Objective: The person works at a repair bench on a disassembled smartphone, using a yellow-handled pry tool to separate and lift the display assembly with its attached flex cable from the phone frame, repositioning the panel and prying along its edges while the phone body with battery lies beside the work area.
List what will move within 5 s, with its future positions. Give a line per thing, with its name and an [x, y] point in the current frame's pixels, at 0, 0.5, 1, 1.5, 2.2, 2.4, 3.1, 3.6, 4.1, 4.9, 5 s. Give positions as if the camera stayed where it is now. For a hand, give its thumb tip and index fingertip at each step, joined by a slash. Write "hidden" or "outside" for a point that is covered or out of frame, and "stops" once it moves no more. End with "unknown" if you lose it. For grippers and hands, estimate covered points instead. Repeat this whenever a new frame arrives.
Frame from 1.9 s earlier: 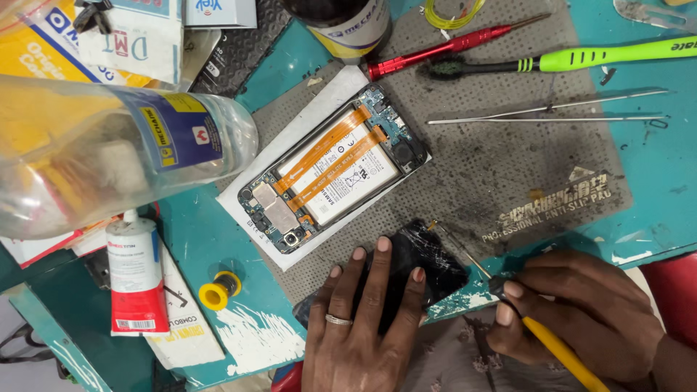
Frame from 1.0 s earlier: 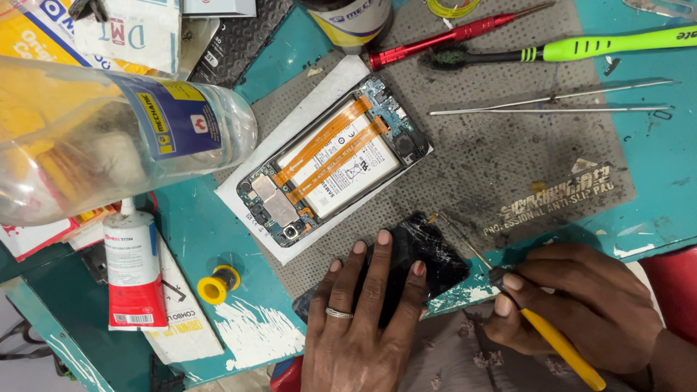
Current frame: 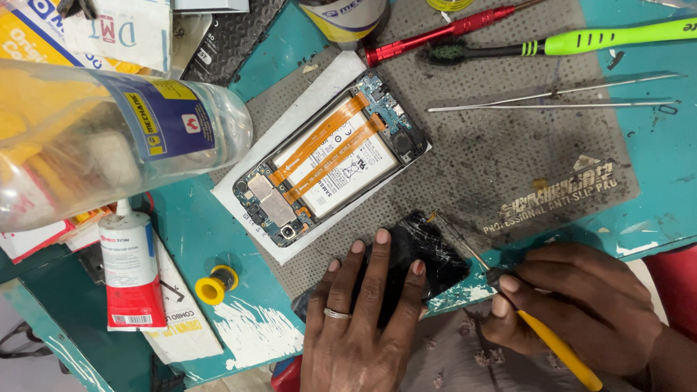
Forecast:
yellow-handled soldering iron tool: [514, 306] [512, 305] [520, 305] [583, 295] [588, 283] [609, 312] [505, 296] stops
left hand: [422, 309]/[416, 266] [421, 310]/[417, 266] [420, 308]/[416, 264] [411, 302]/[407, 256] [413, 298]/[409, 251] [414, 297]/[410, 249] [417, 302]/[412, 256] stops
right hand: [496, 299]/[500, 281] [492, 296]/[498, 279] [502, 292]/[507, 278] [562, 303]/[595, 302] [567, 277]/[589, 279] [572, 299]/[601, 295] [485, 279]/[499, 269] stops

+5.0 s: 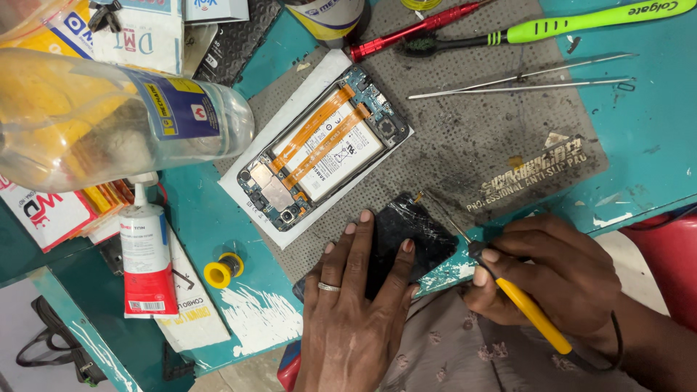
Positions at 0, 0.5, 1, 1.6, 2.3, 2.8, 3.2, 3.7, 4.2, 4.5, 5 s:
right hand: [475, 261]/[487, 252] [470, 263]/[483, 250] [476, 263]/[486, 253] [479, 263]/[487, 252] [477, 265]/[485, 252] [473, 265]/[482, 251] [480, 264]/[488, 254] [475, 267]/[486, 255] [467, 274]/[480, 254] [474, 263]/[483, 250] [475, 269]/[486, 256]

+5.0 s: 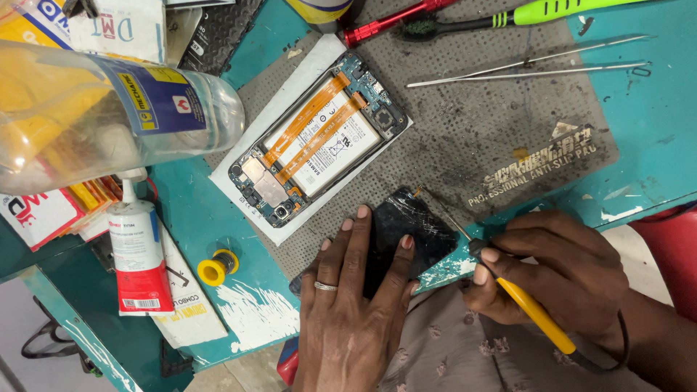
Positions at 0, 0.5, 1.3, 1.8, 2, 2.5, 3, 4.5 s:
yellow-handled soldering iron tool: [498, 275] [500, 275] [499, 273] [546, 274] [622, 244] [696, 210] [679, 200] [393, 291]
phone display panel with flex cable: [383, 243] [383, 243] [383, 243] [383, 243] [375, 237] [415, 225] [406, 245] [387, 236]
left hand: [417, 289]/[409, 242] [416, 288]/[410, 241] [417, 287]/[409, 240] [410, 282]/[403, 238] [383, 275]/[373, 250] [389, 212]/[385, 195] [428, 295]/[373, 257] [398, 308]/[420, 294]
right hand: [476, 263]/[488, 250] [474, 269]/[489, 250] [477, 259]/[489, 248] [520, 262]/[543, 242] [618, 241]/[610, 212] outside outside/[689, 215] [568, 305]/[573, 283]

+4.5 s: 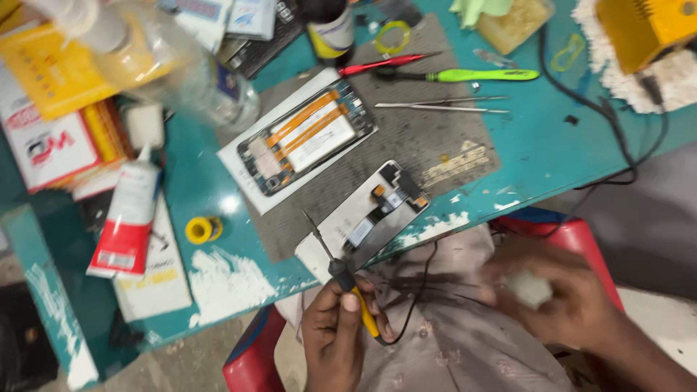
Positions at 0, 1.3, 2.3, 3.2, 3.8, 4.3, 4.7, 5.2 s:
yellow-handled soldering iron tool: [348, 284] [416, 295] [406, 299] [403, 302] [400, 304] stops
metal scalpel blade: [495, 59] [493, 56] [452, 239] [457, 219] [457, 217] [454, 238] [449, 234] [444, 237]
left hand: [351, 297]/[371, 291] [417, 310]/[427, 310] [408, 313]/[400, 290] [402, 320]/[392, 296] [401, 316]/[398, 305] [393, 321]/[401, 340] [386, 314]/[399, 343] [400, 322]/[394, 306]
right hand: [484, 295]/[487, 275] [514, 72]/[527, 63] [470, 263]/[466, 240] [471, 254]/[460, 229] [472, 260]/[461, 237] [467, 258]/[458, 236] [464, 263]/[456, 240] [462, 272]/[453, 243]

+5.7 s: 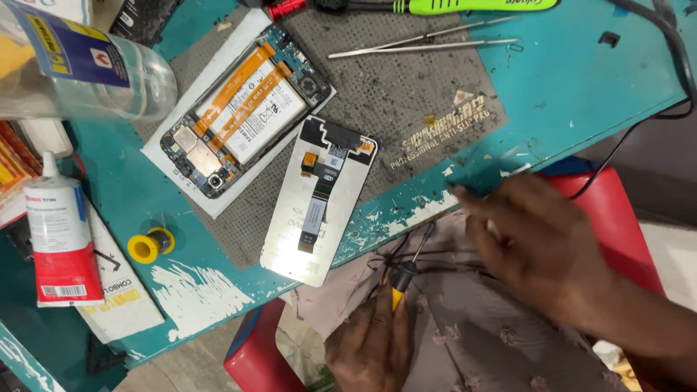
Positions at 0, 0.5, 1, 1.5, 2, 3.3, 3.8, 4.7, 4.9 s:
yellow-handled soldering iron tool: [403, 279] [398, 277] [371, 291] [435, 229] [523, 136] [580, 114] [489, 237] [482, 242] [484, 243]
phone display panel with flex cable: [319, 200] [319, 200] [319, 200] [319, 200] [319, 200] [345, 205] [348, 223] [349, 237] [348, 236]
metal scalpel blade: [450, 187] [468, 162] [525, 60] stops
left hand: [401, 299]/[383, 280] [396, 297]/[384, 274] [382, 301]/[395, 290] [449, 248]/[469, 232] [435, 267]/[399, 208] [350, 267]/[305, 241] [351, 292]/[300, 284] [349, 310]/[299, 317] [350, 309]/[297, 314]
right hand: [466, 234]/[453, 208] [495, 190]/[486, 170] [483, 284]/[492, 260] [499, 295]/[485, 229] [581, 145]/[532, 132] [629, 118]/[580, 112] [470, 226]/[495, 212] [465, 235]/[471, 218] [468, 239]/[475, 220]

